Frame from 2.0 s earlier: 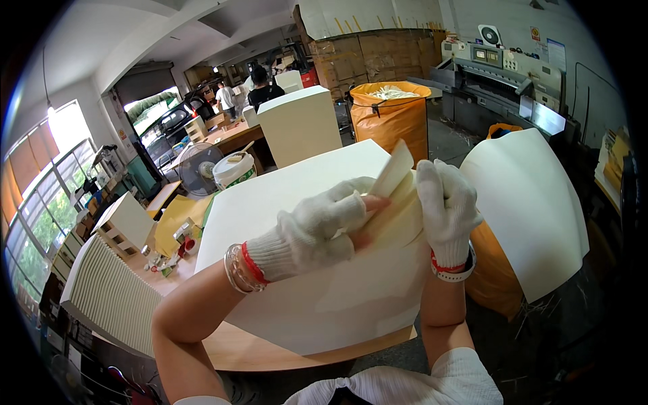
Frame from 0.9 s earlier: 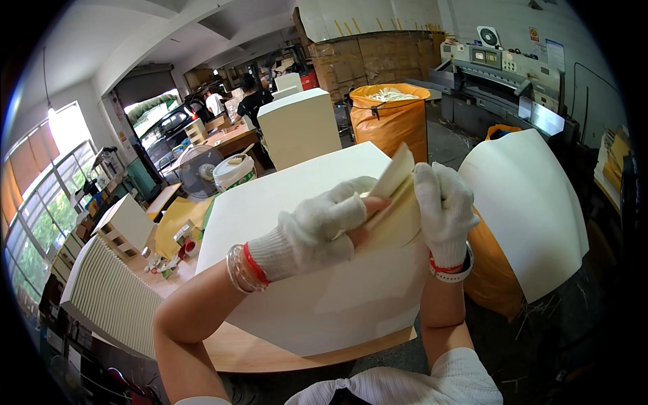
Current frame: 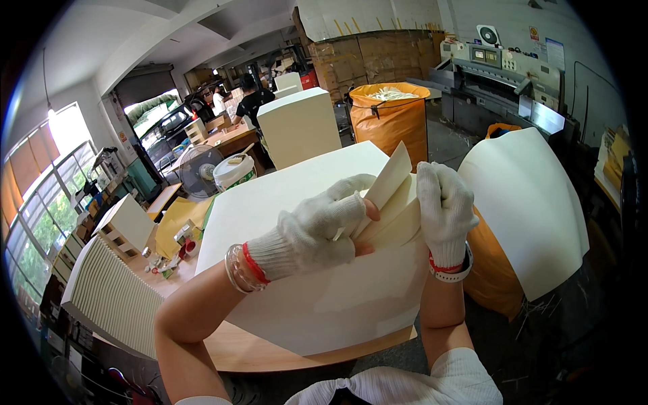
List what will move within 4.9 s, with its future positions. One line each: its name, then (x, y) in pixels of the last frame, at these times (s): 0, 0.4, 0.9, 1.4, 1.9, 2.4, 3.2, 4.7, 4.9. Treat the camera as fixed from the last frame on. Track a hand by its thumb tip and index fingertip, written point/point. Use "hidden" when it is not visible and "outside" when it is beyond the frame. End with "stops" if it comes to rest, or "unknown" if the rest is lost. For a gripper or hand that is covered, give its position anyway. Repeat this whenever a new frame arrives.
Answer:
batch of white paper sheets: (304, 188) (298, 187) (252, 210) (118, 222) (198, 317) (237, 333) (230, 346) stops
left hand: (360, 247)/(373, 222) (352, 235)/(378, 205) (316, 205)/(321, 193) (81, 207)/(81, 200) (229, 312)/(213, 297) (223, 343)/(214, 337) (210, 258)/(206, 242) (354, 246)/(360, 226) (361, 245)/(366, 218)
right hand: (421, 170)/(424, 184) (433, 177)/(437, 176) (328, 276)/(323, 259) (211, 313)/(198, 300) (243, 355)/(244, 346) (260, 360)/(269, 345) (451, 199)/(458, 190) (415, 174)/(415, 175) (417, 174)/(416, 173)

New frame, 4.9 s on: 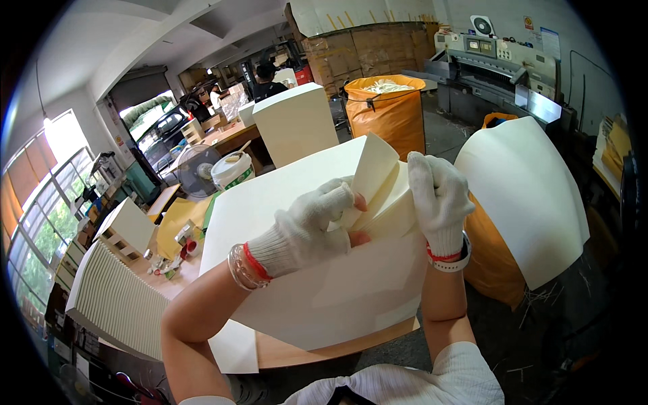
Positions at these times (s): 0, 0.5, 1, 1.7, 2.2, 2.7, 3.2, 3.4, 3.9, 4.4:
left hand: (358, 238)/(363, 210) (359, 233)/(364, 221) (356, 231)/(369, 216) (359, 237)/(368, 216) (356, 236)/(369, 217) (357, 235)/(377, 208) (358, 234)/(376, 207) (362, 238)/(376, 213) (355, 235)/(373, 218) (359, 233)/(371, 205)
right hand: (412, 165)/(411, 164) (410, 164)/(413, 169) (410, 166)/(413, 165) (412, 167)/(414, 167) (413, 171)/(412, 163) (411, 167)/(413, 167) (411, 171)/(412, 170) (414, 165)/(417, 177) (413, 165)/(418, 179) (428, 171)/(433, 163)

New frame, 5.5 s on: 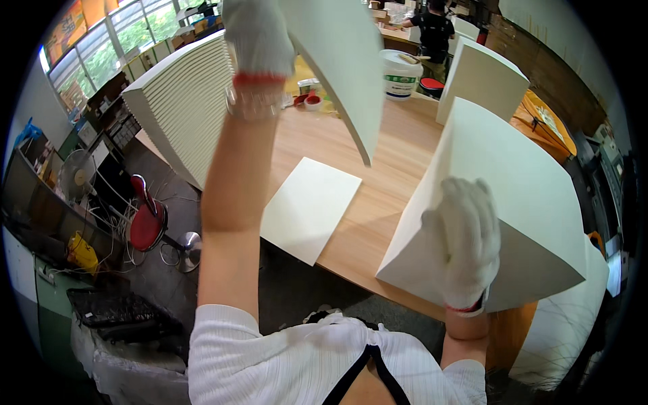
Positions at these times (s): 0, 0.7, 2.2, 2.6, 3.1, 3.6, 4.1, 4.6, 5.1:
batch of white paper sheets: (329, 51) (316, 202) (305, 208) (302, 222) stops
batch of white paper sheets: hidden hidden hidden hidden (543, 171) (562, 181) stops
left hand: outside (267, 219)/(265, 207) (253, 233)/(252, 221) (313, 157)/(321, 133) (547, 236)/(552, 220) (553, 231)/(554, 228) (554, 242)/(561, 228) (554, 248)/(566, 232) (553, 245)/(568, 234)
right hand: (423, 220)/(440, 189) (323, 240)/(334, 229) (317, 273)/(326, 255) (536, 290)/(537, 271) (571, 261)/(578, 256) (591, 234)/(593, 229) (595, 233)/(589, 238) (590, 237)/(595, 231) (590, 236)/(596, 230)

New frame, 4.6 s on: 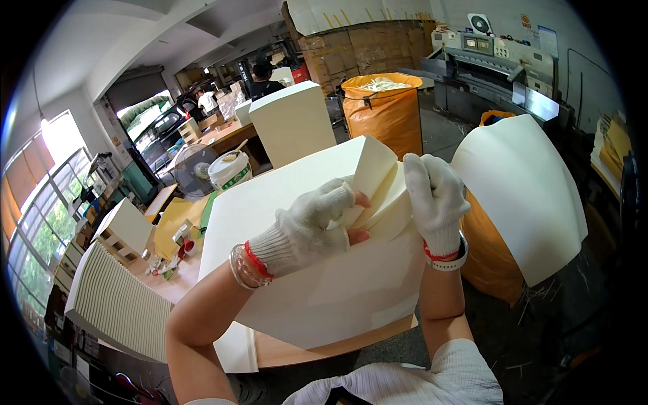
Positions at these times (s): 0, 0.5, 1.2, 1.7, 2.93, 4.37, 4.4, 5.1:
batch of white paper sheets: (298, 183) (298, 184) (296, 185) (297, 185) (298, 185) (294, 199) (287, 198) (286, 193)
left hand: (362, 236)/(359, 211) (360, 233)/(366, 208) (354, 235)/(375, 210) (357, 234)/(369, 213) (359, 233)/(375, 210) (381, 216)/(388, 170) (379, 212)/(386, 169) (365, 190)/(372, 172)
right hand: (406, 173)/(405, 161) (405, 172)/(403, 159) (405, 167)/(404, 167) (404, 175)/(406, 159) (407, 171)/(405, 161) (429, 211)/(426, 190) (432, 205)/(427, 181) (414, 197)/(400, 183)

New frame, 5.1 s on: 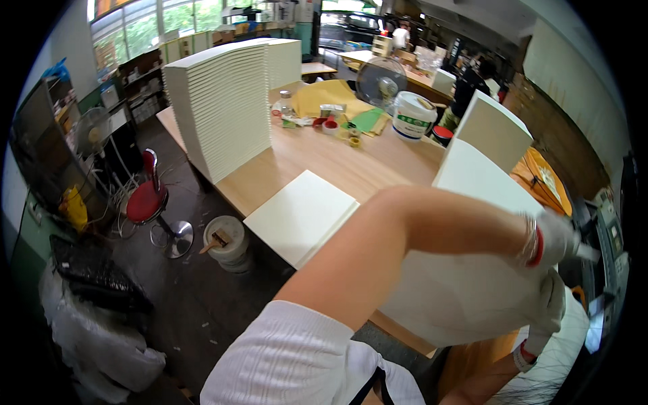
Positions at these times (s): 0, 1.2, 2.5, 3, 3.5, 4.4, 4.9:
batch of white paper sheets: (486, 192) (339, 161) (310, 223) (307, 234) stops
left hand: (549, 259)/(557, 254) (373, 191)/(377, 166) (253, 236)/(253, 230) (304, 166)/(312, 151) (527, 261)/(534, 258) (526, 280)/(538, 263) (521, 279)/(541, 270)
right hand: (546, 290)/(552, 275) (336, 239)/(336, 232) (300, 279)/(312, 264) (524, 309)/(532, 297) (567, 282)/(558, 301) (572, 272)/(561, 287) (567, 277)/(571, 271)

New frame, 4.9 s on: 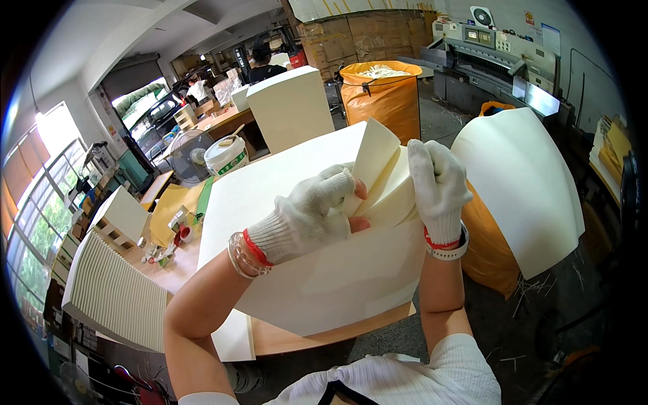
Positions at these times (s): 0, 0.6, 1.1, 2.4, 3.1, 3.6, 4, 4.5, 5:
left hand: (356, 225)/(364, 196) (359, 221)/(364, 197) (361, 220)/(363, 201) (360, 218)/(371, 199) (353, 206)/(363, 195) (360, 224)/(366, 198) (354, 219)/(369, 201) (350, 223)/(371, 199) (360, 223)/(372, 194)
right hand: (412, 155)/(409, 145) (410, 156)/(410, 151) (409, 155)/(409, 150) (409, 158)/(411, 157) (410, 162)/(411, 147) (414, 150)/(419, 168) (413, 148)/(423, 173) (412, 150)/(424, 174) (413, 158)/(412, 152)

